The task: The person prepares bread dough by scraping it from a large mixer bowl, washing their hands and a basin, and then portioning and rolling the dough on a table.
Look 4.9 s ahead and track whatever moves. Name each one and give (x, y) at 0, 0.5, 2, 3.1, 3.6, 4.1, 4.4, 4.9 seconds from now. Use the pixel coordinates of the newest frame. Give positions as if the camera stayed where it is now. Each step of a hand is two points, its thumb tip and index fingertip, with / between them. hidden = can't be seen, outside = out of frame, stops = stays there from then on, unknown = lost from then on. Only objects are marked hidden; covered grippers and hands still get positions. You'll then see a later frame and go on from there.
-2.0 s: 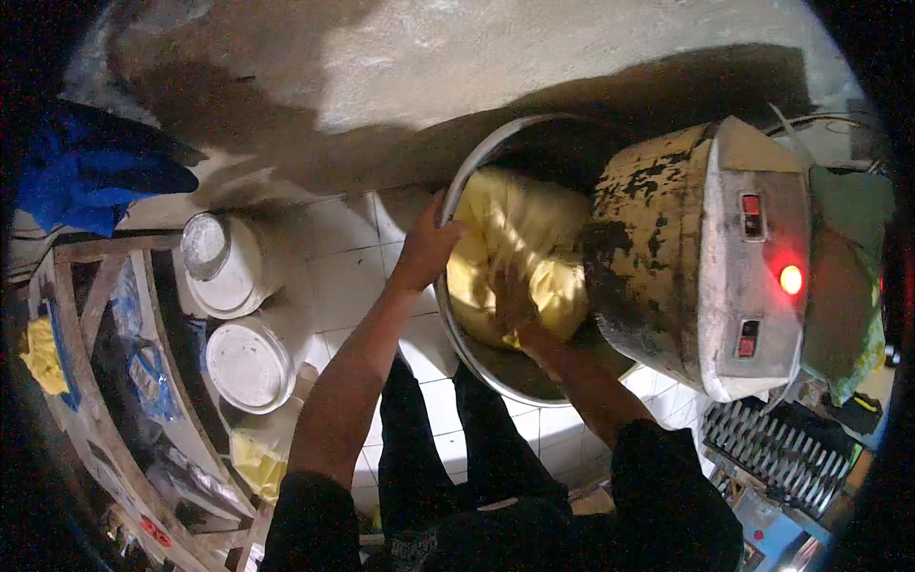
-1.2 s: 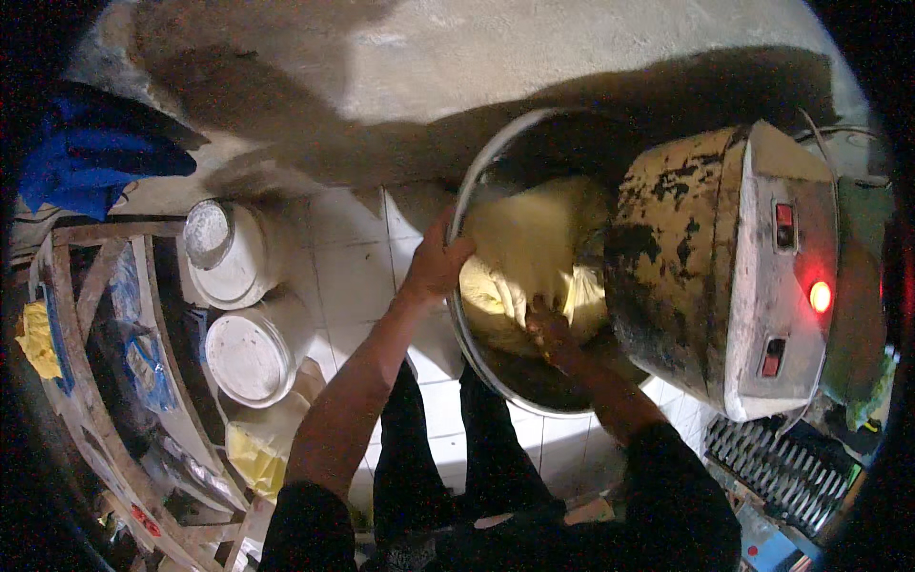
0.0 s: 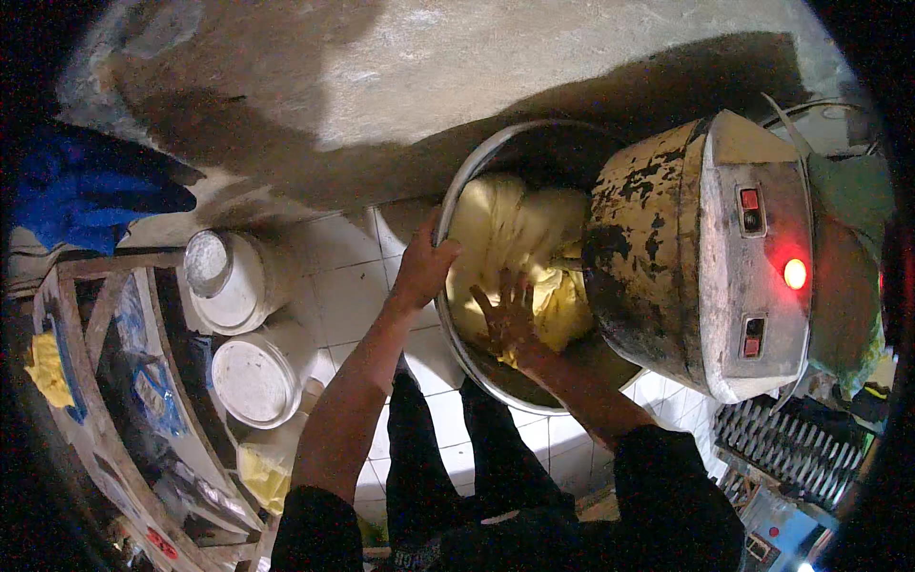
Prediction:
large mass of yellow dough: (520, 263) (505, 261) (517, 257) (541, 271) stops
left hand: (457, 244)/(444, 208) (452, 243)/(440, 214) (449, 240)/(435, 213) (465, 288)/(434, 262) (599, 466)/(613, 428) (683, 494)/(689, 432) (724, 449)/(714, 363) (553, 173)/(527, 168)
right hand: (484, 309)/(482, 279) (474, 265)/(473, 251) (469, 312)/(462, 279) (556, 268)/(523, 249) (722, 132)/(633, 51) unknown

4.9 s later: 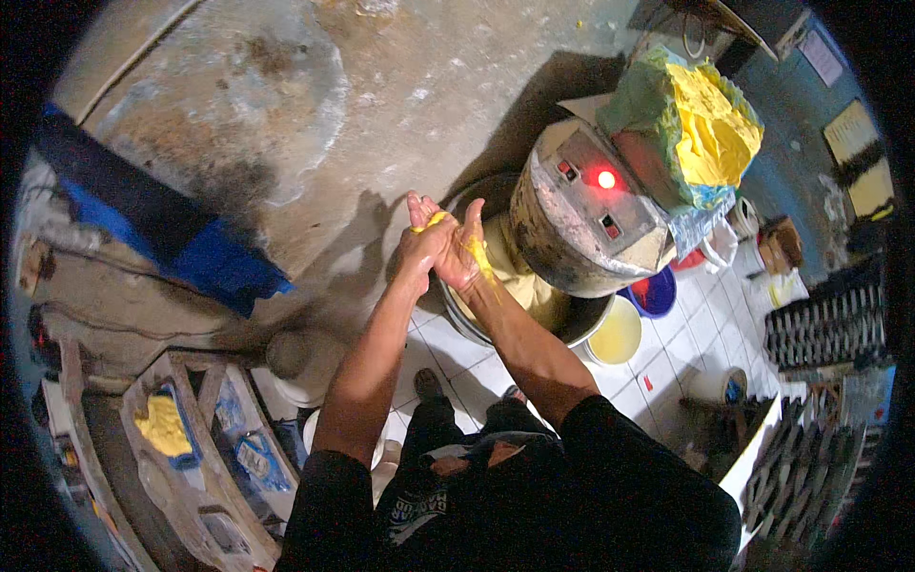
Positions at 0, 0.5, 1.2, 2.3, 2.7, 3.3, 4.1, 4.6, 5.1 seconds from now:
left hand: (449, 215)/(447, 219) (447, 243)/(453, 256) (506, 284)/(494, 297) (500, 299)/(491, 301) (523, 303)/(515, 303) (475, 287)/(480, 291) (507, 287)/(500, 284) (507, 286)/(502, 274) (492, 353)/(469, 333)
right hand: (486, 200)/(424, 198) (476, 242)/(451, 257) (484, 297)/(485, 294) (493, 291)/(482, 291) (501, 303)/(501, 310) (488, 290)/(484, 292) (489, 313)/(492, 292) (496, 294)/(488, 305) (502, 291)/(504, 306)

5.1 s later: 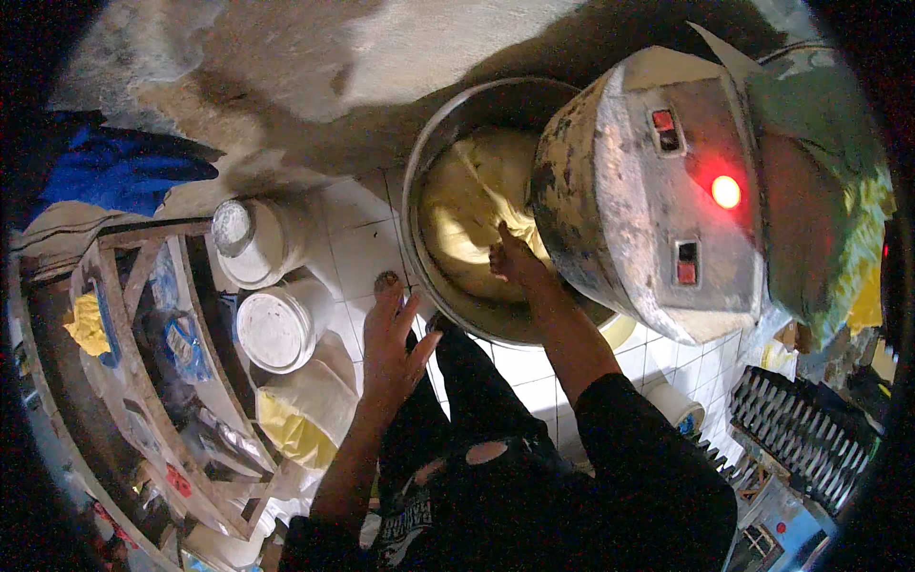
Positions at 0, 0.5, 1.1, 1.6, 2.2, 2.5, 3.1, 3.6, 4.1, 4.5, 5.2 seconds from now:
left hand: (439, 335)/(419, 296) (382, 353)/(370, 335) (340, 390)/(342, 384) (399, 382)/(396, 367) (678, 351)/(669, 341) (674, 288)/(663, 287) (637, 272)/(633, 277) (713, 284)/(711, 291) (723, 316)/(717, 302) (579, 301)/(567, 290) (504, 230)/(521, 232)
right hand: (498, 228)/(494, 247) (470, 261)/(472, 259) (555, 436)/(553, 440) (585, 440)/(583, 437) (692, 365)/(688, 359) (669, 304)/(667, 299) (642, 278)/(639, 275) (710, 295)/(707, 296) (731, 323)/(730, 321) (602, 334)/(590, 338) (534, 238)/(512, 241)

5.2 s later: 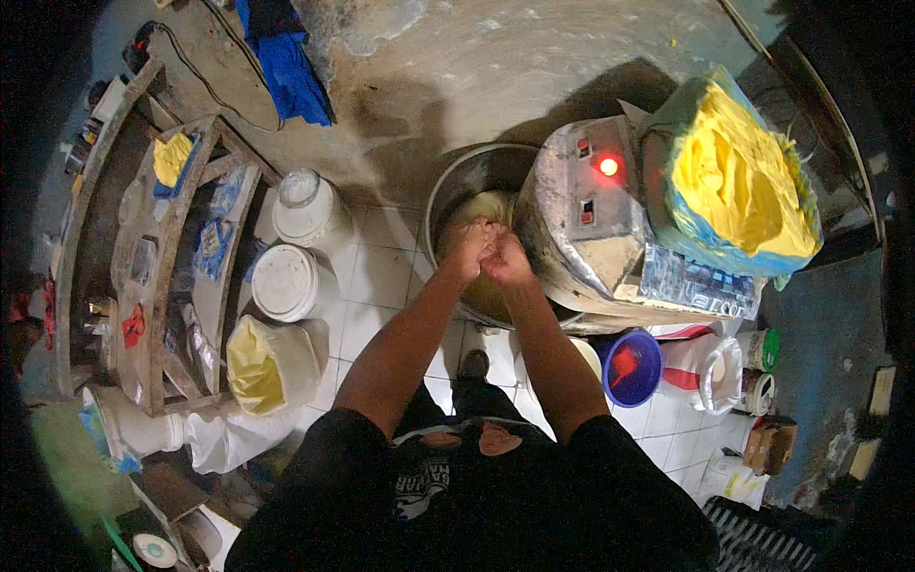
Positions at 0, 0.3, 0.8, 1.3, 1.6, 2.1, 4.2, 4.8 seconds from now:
red checked cloth: (50, 312) (50, 312) (50, 312) (50, 312) (50, 312) (50, 312) (193, 285) (394, 369)
left hand: (482, 219)/(493, 227) (491, 209)/(498, 223) (496, 194)/(498, 207) (506, 229)/(518, 240) (506, 178)/(521, 197) (476, 241)/(477, 220) (198, 308)/(192, 278) (366, 295)/(431, 319)
right hand: (499, 223)/(484, 221) (499, 228)/(494, 228) (518, 236)/(509, 242) (526, 224)/(526, 240) (528, 207)/(526, 226) (482, 262)/(478, 246) (173, 275)/(163, 258) (571, 220)/(546, 174)

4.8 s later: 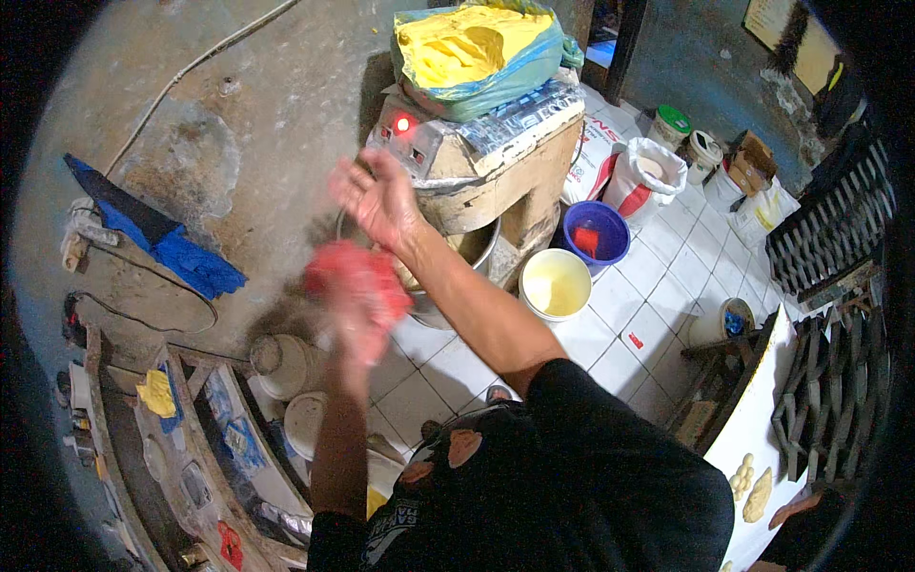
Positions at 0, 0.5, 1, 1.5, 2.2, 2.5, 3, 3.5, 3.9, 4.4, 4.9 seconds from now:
red checked cloth: (357, 286) (262, 326) (301, 335) (360, 325) (375, 344) (384, 340) (384, 313) (288, 354) (333, 267) (312, 325) (300, 318)
left hand: (320, 276)/(368, 264) (263, 262)/(303, 245) (336, 254)/(347, 254) (396, 298)/(381, 301) (375, 314)/(382, 309) (373, 296)/(398, 297) (350, 290)/(368, 275) (296, 280)/(266, 289) (373, 284)/(334, 248) (383, 315)/(356, 283) (265, 313)/(281, 277)
right hand: (381, 151)/(359, 152) (351, 227)/(309, 238) (341, 303)/(329, 269) (364, 324)/(359, 311) (411, 326)/(411, 310) (389, 331)/(382, 304) (356, 296)/(354, 282) (340, 279)/(326, 281) (346, 224)/(341, 237) (323, 287)/(323, 278) (313, 295)/(312, 296)

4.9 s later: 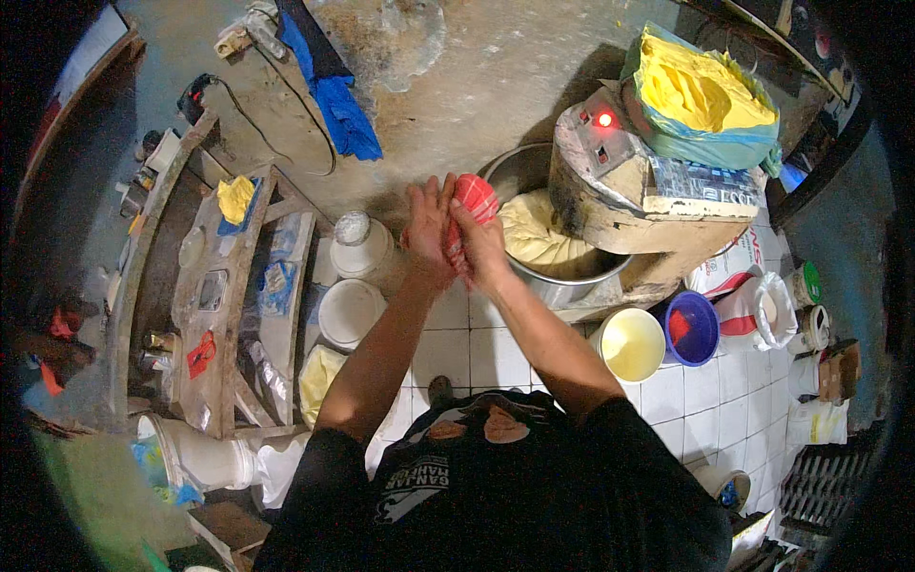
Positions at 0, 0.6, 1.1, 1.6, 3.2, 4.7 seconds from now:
red checked cloth: (469, 214) (372, 230) (292, 238) (82, 318) hidden hidden
left hand: (405, 191)/(438, 172) (353, 216)/(379, 206) (277, 213)/(285, 203) (91, 301)/(75, 313) (728, 331)/(718, 335) (794, 271)/(789, 274)
right hand: (456, 206)/(454, 206) (452, 128)/(403, 135) (299, 153)/(274, 157) (483, 329)/(484, 325) (711, 501)/(703, 502) (828, 331)/(823, 332)

